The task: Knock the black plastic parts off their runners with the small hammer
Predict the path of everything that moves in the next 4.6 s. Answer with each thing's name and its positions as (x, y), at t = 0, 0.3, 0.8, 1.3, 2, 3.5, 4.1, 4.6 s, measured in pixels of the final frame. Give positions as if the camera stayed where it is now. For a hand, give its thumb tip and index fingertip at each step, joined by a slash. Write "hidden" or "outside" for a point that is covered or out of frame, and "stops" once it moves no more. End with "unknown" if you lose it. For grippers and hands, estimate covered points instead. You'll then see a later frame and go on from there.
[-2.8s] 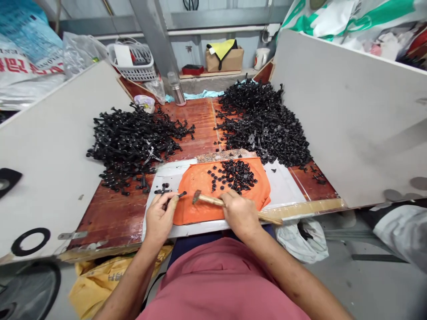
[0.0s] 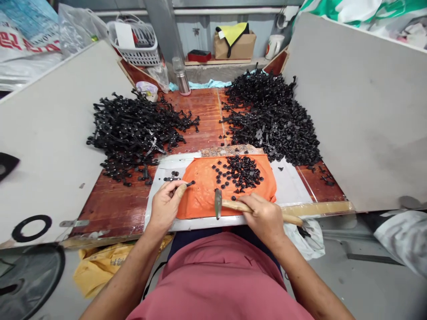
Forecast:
small wooden-handled hammer with green head: (240, 207) (256, 188) (242, 185) (244, 201) (261, 202) (236, 198) (236, 197) (302, 195)
black plastic runner with parts: (177, 181) (183, 184) (188, 190) (187, 189) (193, 185) (199, 187) (202, 187) (110, 97)
left hand: (184, 185)/(187, 185) (190, 190)/(193, 189) (194, 195)/(197, 196) (194, 195)/(197, 195) (198, 189)/(201, 192) (208, 190)/(210, 194) (206, 192)/(211, 193) (118, 96)/(101, 82)
right hand: (244, 204)/(237, 201) (248, 188)/(246, 193) (239, 185)/(240, 189) (241, 200)/(240, 204) (253, 201)/(251, 200) (244, 206)/(232, 184) (241, 203)/(231, 182) (297, 193)/(300, 178)

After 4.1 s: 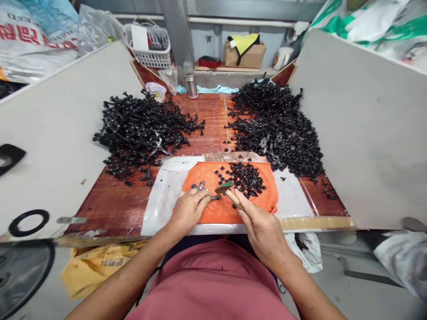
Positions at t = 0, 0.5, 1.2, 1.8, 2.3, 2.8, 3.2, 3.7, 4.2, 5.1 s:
small wooden-handled hammer with green head: (239, 204) (305, 207) (299, 202) (297, 202) (296, 202) (296, 202) (296, 202) (296, 205) (268, 222) (275, 218)
black plastic runner with parts: (204, 191) (123, 97) hidden hidden hidden hidden hidden hidden hidden hidden
black plastic runner with parts: hidden hidden (267, 145) (241, 160) (220, 204) (228, 208) (228, 207) (228, 208) (229, 208) (227, 205)
left hand: (208, 197)/(213, 198) (131, 96)/(116, 81) (270, 143)/(266, 138) (245, 159)/(238, 169) (223, 198)/(223, 210) (230, 204)/(224, 214) (230, 202)/(223, 214) (230, 205)/(225, 216) (229, 205)/(226, 212) (226, 202)/(230, 195)
right hand: (244, 212)/(235, 189) (300, 204)/(304, 189) (297, 204)/(299, 190) (295, 202)/(299, 192) (293, 200)/(296, 193) (292, 201)/(296, 193) (294, 201)/(296, 193) (293, 202)/(295, 194) (269, 230)/(263, 206) (271, 225)/(272, 200)

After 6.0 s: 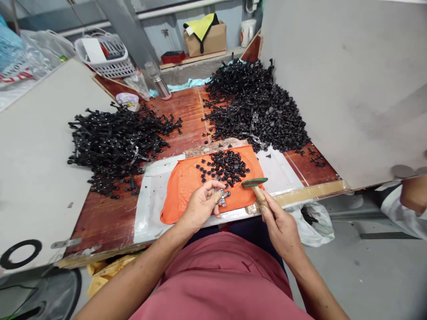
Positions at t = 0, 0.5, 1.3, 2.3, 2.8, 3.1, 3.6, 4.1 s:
small wooden-handled hammer with green head: (266, 204) (262, 203) (248, 207) (237, 207) (234, 204) (237, 203) (246, 207) (247, 206)
black plastic runner with parts: (223, 197) (223, 196) (222, 196) (218, 203) (212, 219) (205, 220) (195, 188) (196, 188)
left hand: (226, 191)/(223, 189) (226, 190)/(223, 188) (222, 191)/(224, 188) (218, 200)/(216, 198) (218, 217)/(226, 206) (210, 208)/(214, 205) (198, 178)/(198, 180) (196, 178)/(198, 180)
right hand: (264, 207)/(260, 189) (265, 210)/(259, 189) (255, 212)/(247, 190) (223, 211)/(223, 208) (221, 213)/(221, 214) (226, 209)/(226, 204) (239, 210)/(238, 209) (239, 210)/(239, 208)

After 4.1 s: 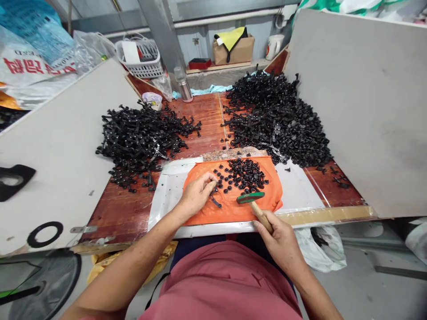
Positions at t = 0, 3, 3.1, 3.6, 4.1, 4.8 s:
small wooden-handled hammer with green head: (264, 220) (286, 185) (289, 187) (291, 192) stops
left hand: (215, 183)/(215, 185) (144, 99)/(143, 94) (181, 118)/(184, 117) (241, 132)/(250, 128) (252, 125)/(250, 120) (260, 121)/(261, 123)
right hand: (256, 222)/(254, 220) (285, 193)/(283, 175) (290, 194)/(288, 176) (292, 192)/(290, 182) (290, 191)/(288, 184) (289, 193)/(287, 186)

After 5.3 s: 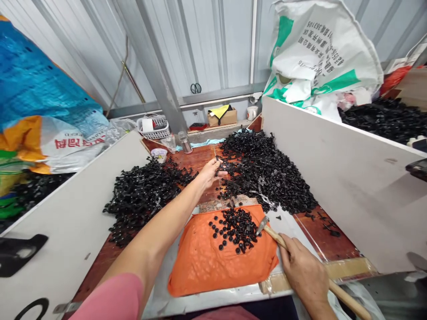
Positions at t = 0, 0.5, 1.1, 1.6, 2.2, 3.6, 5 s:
small wooden-handled hammer with green head: (284, 244) (285, 244) (286, 245) (286, 245) (287, 245) (243, 257) (263, 257)
black plastic runner with parts: (222, 167) (206, 215) (211, 254) (212, 252) (213, 254) (216, 251) (206, 236)
left hand: (223, 159)/(223, 164) (210, 209)/(203, 219) (211, 248)/(201, 260) (212, 248)/(203, 262) (212, 250)/(204, 264) (213, 249)/(210, 263) (213, 230)/(206, 232)
right hand: (282, 245)/(281, 236) (282, 243)/(281, 235) (281, 242)/(281, 236) (280, 243)/(281, 236) (280, 242)/(281, 235) (247, 267)/(234, 240) (263, 267)/(256, 242)

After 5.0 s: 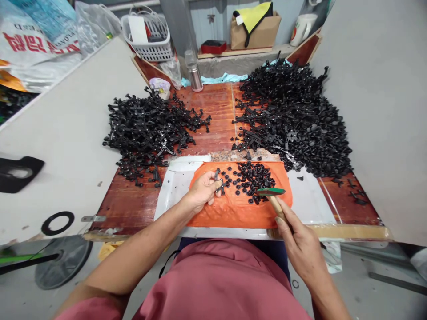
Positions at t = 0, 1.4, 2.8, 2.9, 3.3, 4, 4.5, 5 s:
small wooden-handled hammer with green head: (280, 212) (256, 197) (297, 209) (297, 208) (256, 196) (252, 201) (299, 209) (296, 209)
black plastic runner with parts: (220, 184) (229, 200) (216, 169) (221, 169) (234, 198) (230, 217) (218, 175) (220, 176)
left hand: (228, 180)/(219, 181) (224, 196)/(220, 196) (218, 168)/(220, 166) (221, 174)/(226, 164) (234, 198)/(241, 194) (227, 209)/(230, 210) (216, 167)/(214, 172) (217, 168)/(216, 172)
right hand: (279, 220)/(276, 198) (242, 200)/(241, 202) (286, 207)/(284, 209) (282, 205)/(279, 209) (238, 199)/(241, 198) (234, 205)/(235, 206) (289, 208)/(285, 213) (287, 208)/(286, 216)

